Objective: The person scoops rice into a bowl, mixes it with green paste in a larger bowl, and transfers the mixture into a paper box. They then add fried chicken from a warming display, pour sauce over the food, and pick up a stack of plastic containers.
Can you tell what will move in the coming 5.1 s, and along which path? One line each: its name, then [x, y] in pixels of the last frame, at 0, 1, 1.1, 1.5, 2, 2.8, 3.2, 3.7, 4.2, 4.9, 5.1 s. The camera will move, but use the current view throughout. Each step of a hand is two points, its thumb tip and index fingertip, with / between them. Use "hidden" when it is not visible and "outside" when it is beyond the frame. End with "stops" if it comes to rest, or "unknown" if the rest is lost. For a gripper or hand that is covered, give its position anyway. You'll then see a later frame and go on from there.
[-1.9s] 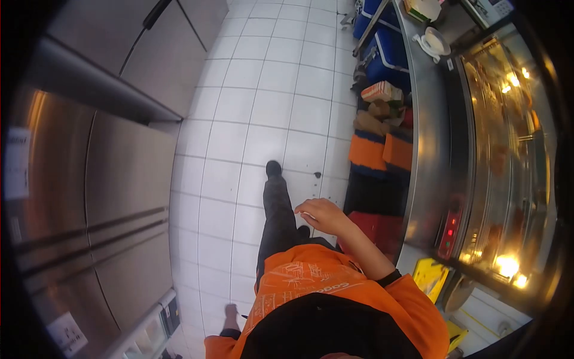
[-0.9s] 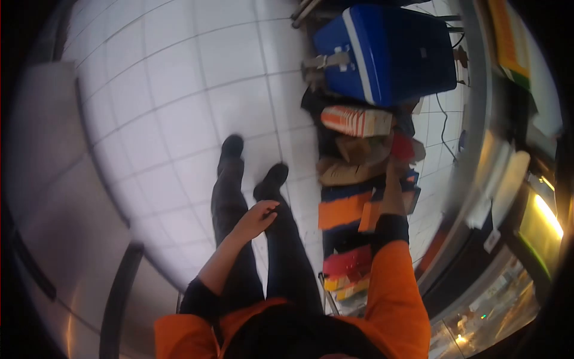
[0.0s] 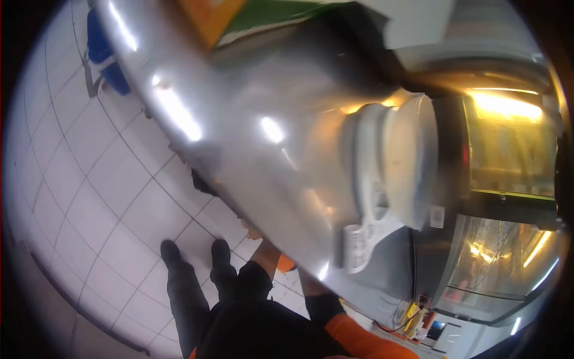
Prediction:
red and white paper box: hidden [115, 318] [56, 309] hidden hidden hidden hidden hidden hidden hidden hidden
left hand: [294, 197]/[286, 187] outside/[89, 357] unknown

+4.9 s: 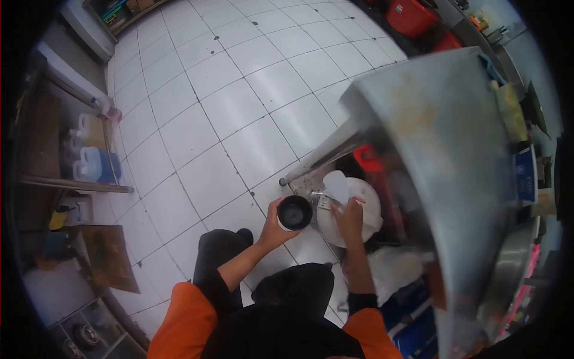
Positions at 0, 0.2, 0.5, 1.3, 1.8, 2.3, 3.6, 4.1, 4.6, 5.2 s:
white rice paddle: [338, 188] [354, 181] hidden hidden [382, 235] [360, 221] [340, 223] hidden hidden hidden
small black bowl: [294, 213] [306, 205] [336, 204] [317, 207] [329, 203] [336, 200] [321, 200] [344, 207] [308, 196] hidden
white rice cooker lid: [352, 214] [346, 217] [390, 233] [407, 266] [407, 266] [407, 266] [407, 266] [407, 266] hidden hidden
left hand: [301, 226]/[285, 196] [309, 217]/[295, 186] [338, 223]/[331, 184] [319, 224]/[315, 186] [329, 222]/[331, 186] [334, 220]/[337, 181] [318, 212]/[325, 183] [342, 220]/[344, 190] [313, 208]/[309, 177] [303, 209]/[300, 181]
right hand: [332, 205]/[347, 203] [348, 201]/[361, 194] [406, 227]/[410, 221] [430, 274]/[431, 265] [387, 250]/[393, 250] [369, 225]/[369, 226] [347, 224]/[348, 222] [370, 222]/[376, 218] [350, 220]/[352, 222] [344, 220]/[345, 221]

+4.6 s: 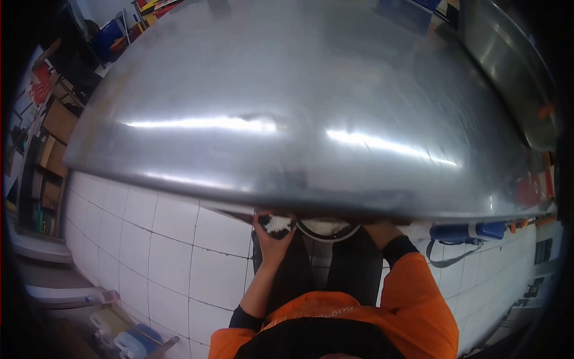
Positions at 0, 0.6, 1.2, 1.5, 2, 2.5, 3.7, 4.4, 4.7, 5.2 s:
left hand: [292, 229]/[261, 210] [285, 239]/[258, 222] [296, 241]/[271, 223] [294, 244]/[272, 223] [306, 222]/[300, 201] [329, 204]/[319, 187] [323, 211]/[314, 193] [321, 212]/[305, 187] [327, 212]/[305, 186] [312, 211]/[279, 191]
right hand: [335, 201]/[339, 201] [331, 207]/[334, 205] [326, 211]/[329, 209] [327, 212]/[328, 208] [340, 199]/[340, 196] [354, 193]/[357, 181] [352, 203]/[350, 193] [351, 206]/[350, 194] [353, 207]/[353, 199] [340, 207]/[342, 200]

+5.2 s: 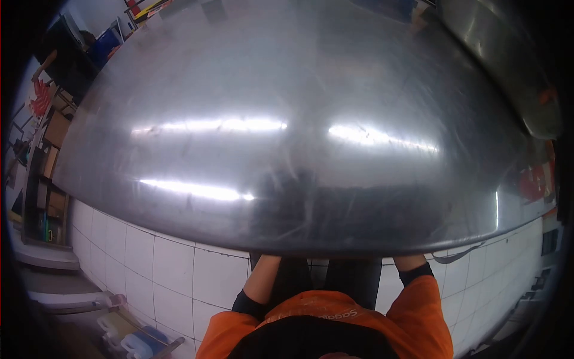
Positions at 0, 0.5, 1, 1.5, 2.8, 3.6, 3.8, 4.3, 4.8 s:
white rice paddle: hidden hidden [320, 223] [325, 198] hidden hidden [323, 205] [353, 260] [422, 327]
small black bowl: hidden [277, 233] [276, 230] [294, 219] hidden hidden [292, 210] [227, 299] hidden
left hand: [305, 212]/[270, 193] [295, 235]/[255, 219] [294, 237]/[254, 222] [310, 226]/[278, 205] [300, 211]/[296, 200] [302, 215]/[297, 202] [300, 217]/[276, 185] [191, 287]/[205, 247] unknown
right hand: [335, 206]/[337, 199] [330, 213]/[331, 208] [327, 218]/[329, 212] [342, 192]/[341, 187] [328, 200]/[328, 194] [333, 207]/[327, 191] [332, 198]/[324, 206] [378, 274]/[365, 255] [466, 331]/[453, 301]

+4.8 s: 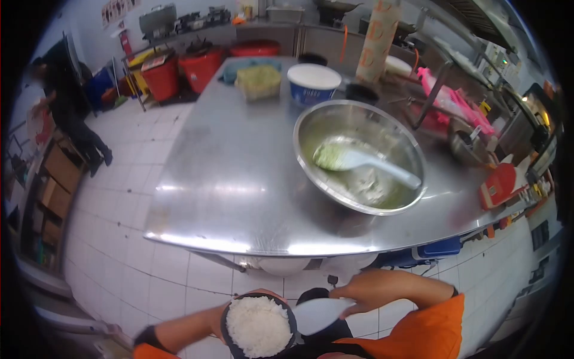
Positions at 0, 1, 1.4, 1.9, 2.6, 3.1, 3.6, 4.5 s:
white rice paddle: [321, 313] [447, 181] stops
white paddle with green paste stains: [363, 162] [351, 151] [379, 159] [333, 80] [330, 90] [380, 125] [356, 110] [371, 168]
small black bowl: [258, 326] [250, 149] [262, 117] stops
square container of green paste: [258, 82] [258, 82] [258, 82] [264, 80] [315, 58] [293, 71] [333, 89] [269, 87]
left hand: [233, 347]/[280, 298] [276, 151]/[216, 144] [239, 152]/[211, 117] [268, 84]/[244, 49] [320, 63]/[293, 14] [302, 75]/[263, 31] [331, 102]/[306, 37] [280, 96]/[243, 62]
right hand: [345, 316]/[336, 298] [397, 141]/[395, 123] [427, 143]/[424, 139] [356, 45]/[361, 50] [357, 37]/[361, 52] [410, 78]/[415, 88] [392, 63]/[399, 64] [410, 129]/[417, 135]

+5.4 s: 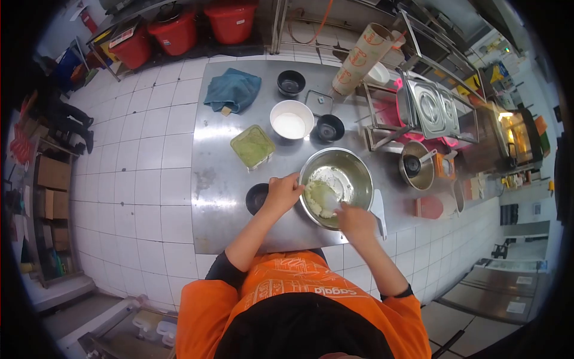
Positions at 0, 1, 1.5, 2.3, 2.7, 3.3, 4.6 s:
white paddle with green paste stains: [326, 197] [329, 199] [339, 196] [323, 203] [333, 203] [334, 194] [319, 179]
right hand: [340, 208]/[347, 208] [345, 207]/[347, 206] [352, 193]/[354, 194] [344, 217]/[344, 214] [350, 202]/[354, 205] [346, 190]/[350, 193] [333, 181]/[338, 180]

